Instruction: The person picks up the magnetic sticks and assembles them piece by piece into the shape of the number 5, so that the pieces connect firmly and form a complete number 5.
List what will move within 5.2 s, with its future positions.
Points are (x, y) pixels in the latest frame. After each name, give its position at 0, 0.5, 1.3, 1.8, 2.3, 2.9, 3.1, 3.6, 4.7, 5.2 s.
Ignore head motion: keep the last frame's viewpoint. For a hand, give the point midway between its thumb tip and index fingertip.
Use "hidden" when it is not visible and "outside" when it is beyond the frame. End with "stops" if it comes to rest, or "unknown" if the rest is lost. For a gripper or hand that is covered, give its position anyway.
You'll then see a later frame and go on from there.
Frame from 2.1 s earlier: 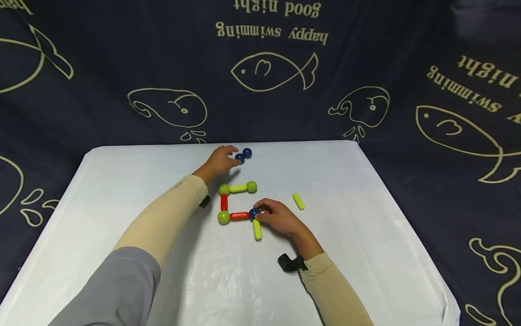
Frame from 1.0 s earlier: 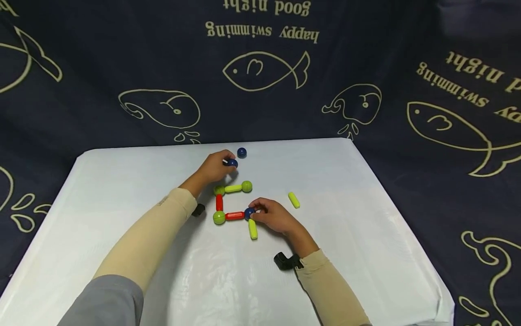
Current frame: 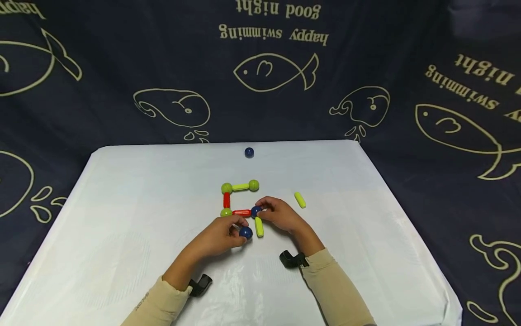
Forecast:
dark blue magnetic ball: (245, 234) (253, 247) (257, 243) stops
yellow-green magnetic stick: (300, 199) (300, 199) (300, 199) (300, 199) (300, 199) (300, 199) (300, 199) hidden (294, 202) (269, 212)
left hand: (247, 236) (256, 248) (257, 246) (258, 246) (243, 229) (225, 215) stops
right hand: (257, 211) (257, 211) (257, 211) (258, 211) (257, 211) (258, 211) (258, 211) (290, 191) (295, 202) (270, 213)

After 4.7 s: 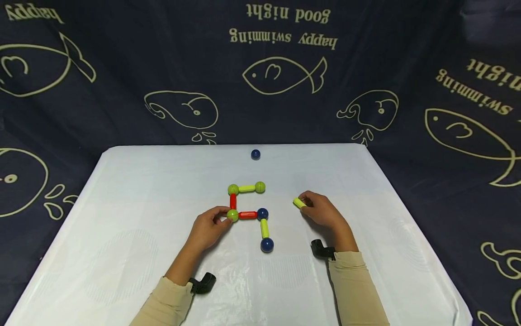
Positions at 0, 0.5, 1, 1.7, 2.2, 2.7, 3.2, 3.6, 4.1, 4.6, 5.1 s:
yellow-green magnetic stick: (300, 205) (276, 214) (250, 238) (249, 245) stops
right hand: (301, 205) (276, 216) (251, 240) (250, 247) (251, 247) (252, 248) (251, 245) (257, 227) (265, 186) (259, 163) (255, 155)

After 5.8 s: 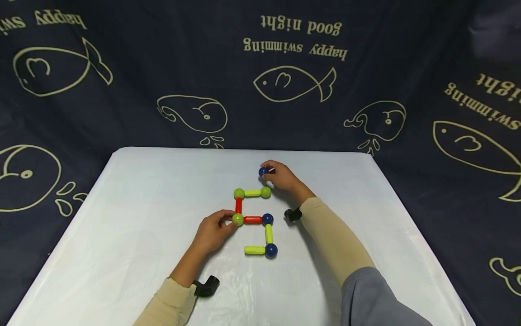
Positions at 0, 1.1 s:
dark blue magnetic ball: (264, 172) (241, 240)
right hand: (262, 172) (242, 241)

